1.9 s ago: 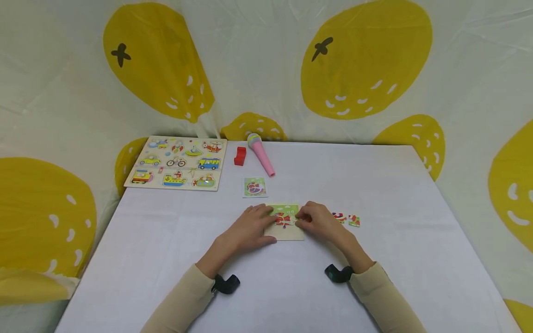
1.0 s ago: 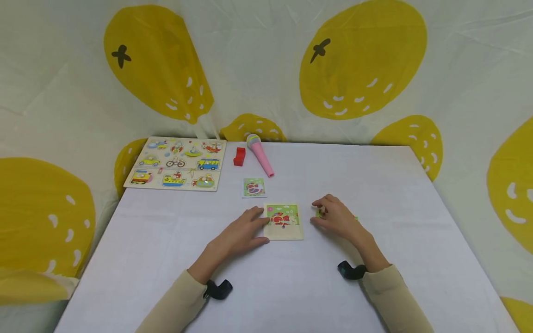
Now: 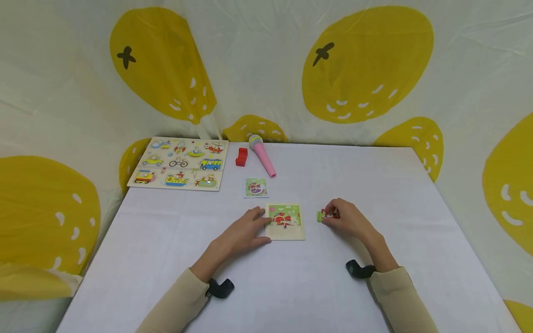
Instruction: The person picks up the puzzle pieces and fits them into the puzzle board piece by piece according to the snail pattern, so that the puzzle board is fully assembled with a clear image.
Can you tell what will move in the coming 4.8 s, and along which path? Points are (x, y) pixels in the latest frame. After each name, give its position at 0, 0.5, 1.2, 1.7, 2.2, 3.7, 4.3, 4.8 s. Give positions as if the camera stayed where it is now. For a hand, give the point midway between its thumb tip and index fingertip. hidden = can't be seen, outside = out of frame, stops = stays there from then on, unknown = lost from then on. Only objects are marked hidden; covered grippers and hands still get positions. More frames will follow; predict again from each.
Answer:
green corner puzzle piece: (321, 216) (315, 213) (283, 224) (275, 228) stops
right hand: (331, 218) (325, 211) (291, 219) (281, 224) (280, 227) (307, 213) (336, 211) (346, 216)

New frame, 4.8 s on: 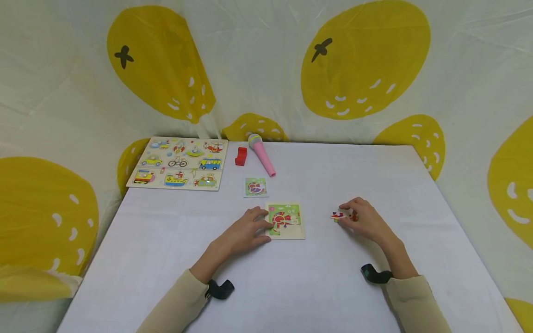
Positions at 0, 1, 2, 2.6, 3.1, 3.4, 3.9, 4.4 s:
purple and red puzzle piece: (338, 216) (332, 214) (291, 225) (283, 229) stops
right hand: (346, 216) (343, 213) (301, 223) (293, 228) (292, 228) (293, 228) (310, 220) (335, 215)

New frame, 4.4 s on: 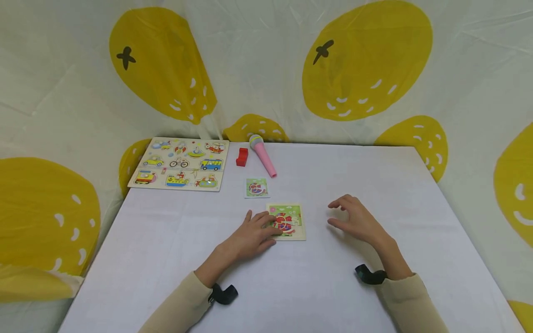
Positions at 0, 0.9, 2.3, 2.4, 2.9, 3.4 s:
green puzzle piece with red fruit: (356, 221) (356, 221) (348, 212) (344, 210) (318, 216) hidden
right hand: (336, 216) (358, 223) (355, 212) (352, 211) (325, 217) unknown

